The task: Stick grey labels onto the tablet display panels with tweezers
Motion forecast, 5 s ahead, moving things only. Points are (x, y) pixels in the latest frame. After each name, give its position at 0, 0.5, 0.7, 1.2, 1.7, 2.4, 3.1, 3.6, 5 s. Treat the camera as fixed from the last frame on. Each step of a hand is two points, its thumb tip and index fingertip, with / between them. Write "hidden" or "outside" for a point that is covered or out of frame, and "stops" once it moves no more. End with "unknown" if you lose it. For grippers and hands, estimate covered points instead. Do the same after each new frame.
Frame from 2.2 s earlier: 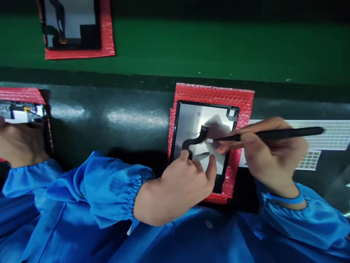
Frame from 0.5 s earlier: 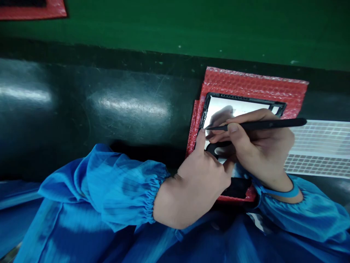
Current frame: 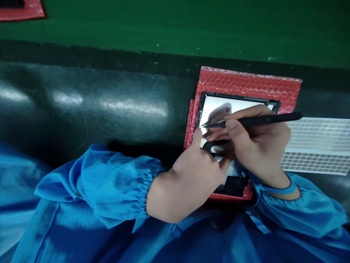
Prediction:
black tweezers: (253, 121) outside outside outside (318, 176) (322, 175) (325, 174) (328, 151) outside
tablet display panel on red bubble wrap: (235, 141) (235, 141) (224, 147) (212, 20) (79, 9) stops
left hand: (213, 165)/(221, 153) (194, 156)/(180, 154) (187, 154)/(183, 154) (199, 13)/(206, 30) (258, 122)/(252, 104) (263, 217)/(262, 172) (264, 215)/(264, 172) (253, 185)/(257, 161) (268, 182)/(256, 153)
right hand: (226, 119)/(226, 119) (321, 135)/(322, 140) (339, 137)/(336, 151) (345, 141)/(343, 142) (291, 172)/(294, 171) (291, 171)/(293, 168) (297, 172)/(296, 169) (302, 150)/(299, 148) (339, 131)/(339, 130)

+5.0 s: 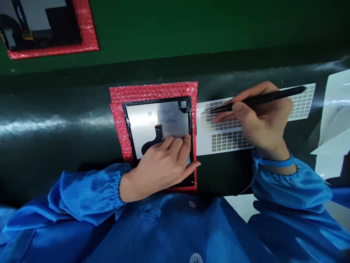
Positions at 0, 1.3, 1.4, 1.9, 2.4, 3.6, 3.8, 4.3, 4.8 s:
black tweezers: (258, 99) (254, 97) (272, 97) (154, 122) (152, 120) (205, 122) (242, 121) (277, 125) (250, 129)
tablet display panel on red bubble wrap: (161, 140) (161, 140) (161, 140) (161, 140) (161, 140) (161, 140) (160, 148) (174, 88) (140, 68)
left hand: (199, 163)/(189, 138) (209, 161)/(206, 122) (203, 163)/(202, 132) (156, 163)/(167, 143) (151, 162)/(166, 141) (135, 147)/(123, 148) (125, 151)/(126, 156) (131, 88)/(111, 59) unknown
right hand: (229, 103)/(234, 102) (234, 102)/(238, 101) (246, 102)/(252, 99) (142, 128)/(141, 125) (143, 125)/(141, 123) (186, 117)/(190, 117) (223, 115)/(228, 117) (250, 124)/(254, 125) (228, 134)/(233, 130)

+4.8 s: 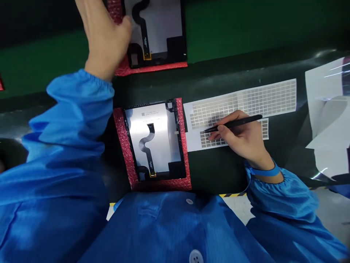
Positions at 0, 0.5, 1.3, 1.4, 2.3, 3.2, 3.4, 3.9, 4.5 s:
black tweezers: (232, 123) (232, 122) (209, 116) (215, 114) (232, 119) (234, 119) (236, 117) (226, 98) (222, 100)
tablet display panel on red bubble wrap: (127, 76) (104, 65) stops
right hand: (213, 129)/(218, 126) (214, 125)/(218, 124) (194, 118)/(199, 118) (199, 118)/(204, 119) (212, 124)/(218, 123) (213, 124)/(218, 123) (218, 119)/(223, 120) (208, 103)/(210, 103) (205, 109)/(205, 103)

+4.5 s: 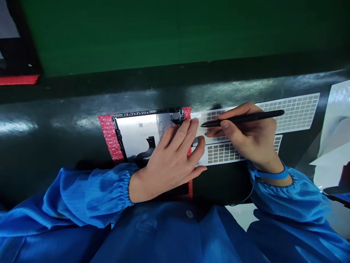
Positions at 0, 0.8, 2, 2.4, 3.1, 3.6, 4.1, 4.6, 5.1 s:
black tweezers: (243, 118) (242, 118) (142, 138) (140, 137) (138, 137) (148, 139) (262, 124) (253, 125) (251, 124)
tablet display panel on red bubble wrap: (151, 146) (151, 146) (151, 146) (151, 146) (151, 146) (151, 146) (156, 159) (150, 145) outside
left hand: (203, 164)/(202, 138) (202, 162)/(201, 139) (154, 172)/(162, 160) (152, 173)/(162, 162) (153, 171)/(161, 160) (151, 176)/(159, 167) (123, 158)/(119, 164) (118, 140)/(95, 132) outside
right hand: (219, 126)/(219, 118) (219, 122)/(221, 117) (131, 136)/(134, 137) (131, 135)/(132, 135) (129, 137)/(130, 136) (135, 134)/(140, 133) (265, 125)/(269, 121) (237, 123)/(236, 115) (242, 123)/(233, 114)

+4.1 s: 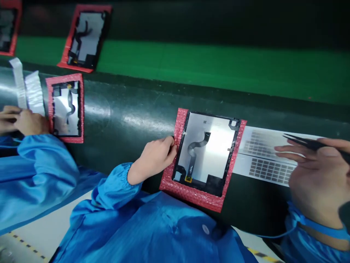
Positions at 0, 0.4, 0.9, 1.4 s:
black tweezers: (320, 147) (305, 154) (301, 154) (307, 154)
tablet display panel on red bubble wrap: (207, 153) (211, 139) (236, 47) (233, 38)
left hand: (174, 146)/(170, 150) (189, 128)/(174, 118) (235, 8)/(225, 4) (197, 116)/(195, 101)
right hand: (322, 150)/(328, 143) (289, 147)/(285, 143) (293, 149)/(281, 142) (291, 154)/(308, 139)

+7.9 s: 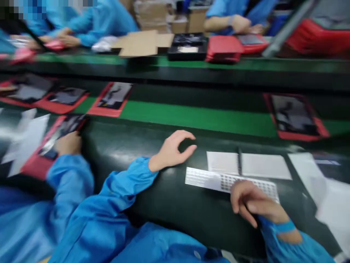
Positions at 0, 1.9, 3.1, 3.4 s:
black tweezers: (240, 161) (250, 163) (307, 168) (260, 165)
tablet display panel on red bubble wrap: (293, 115) (293, 115) (234, 113) (202, 153)
left hand: (197, 149)/(197, 143) (215, 185)/(217, 166) (213, 110)/(210, 103) (172, 150)/(167, 138)
right hand: (247, 206)/(235, 210) (256, 163)/(250, 159) (285, 162)/(275, 154) (251, 163)/(248, 160)

